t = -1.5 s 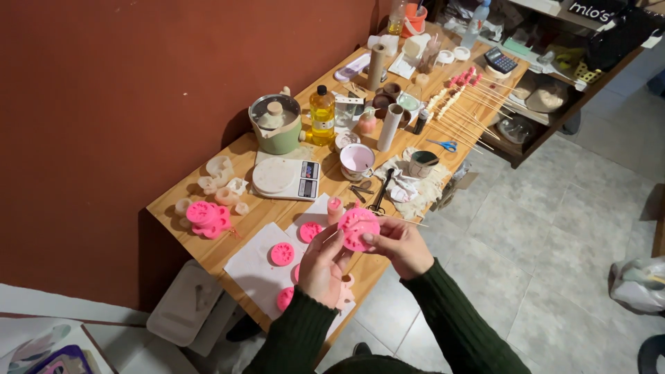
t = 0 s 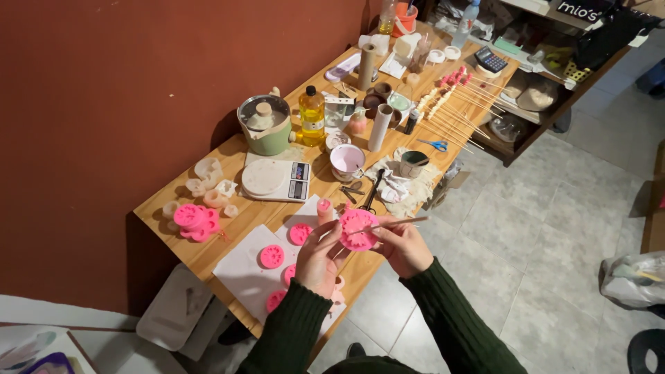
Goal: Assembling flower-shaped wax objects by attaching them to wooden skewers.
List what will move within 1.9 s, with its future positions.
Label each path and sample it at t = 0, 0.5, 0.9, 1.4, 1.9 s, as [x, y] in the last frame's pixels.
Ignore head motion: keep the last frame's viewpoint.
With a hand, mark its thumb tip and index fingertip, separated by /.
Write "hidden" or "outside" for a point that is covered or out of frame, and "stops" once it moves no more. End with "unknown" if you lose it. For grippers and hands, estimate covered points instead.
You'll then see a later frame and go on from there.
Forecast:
round pink silicone flower mold: [359, 230] [375, 232] [357, 222] [345, 226] [343, 232]
wooden skewer: [390, 224] [375, 206] [360, 168] [419, 228] [403, 250]
left hand: [340, 222]/[333, 223] [363, 214]/[356, 216] [345, 209]/[336, 210] [329, 226]/[325, 221] [327, 223]/[323, 225]
right hand: [373, 227]/[367, 221] [384, 214]/[376, 218] [383, 207]/[384, 214] [336, 249]/[360, 208] [327, 251]/[351, 212]

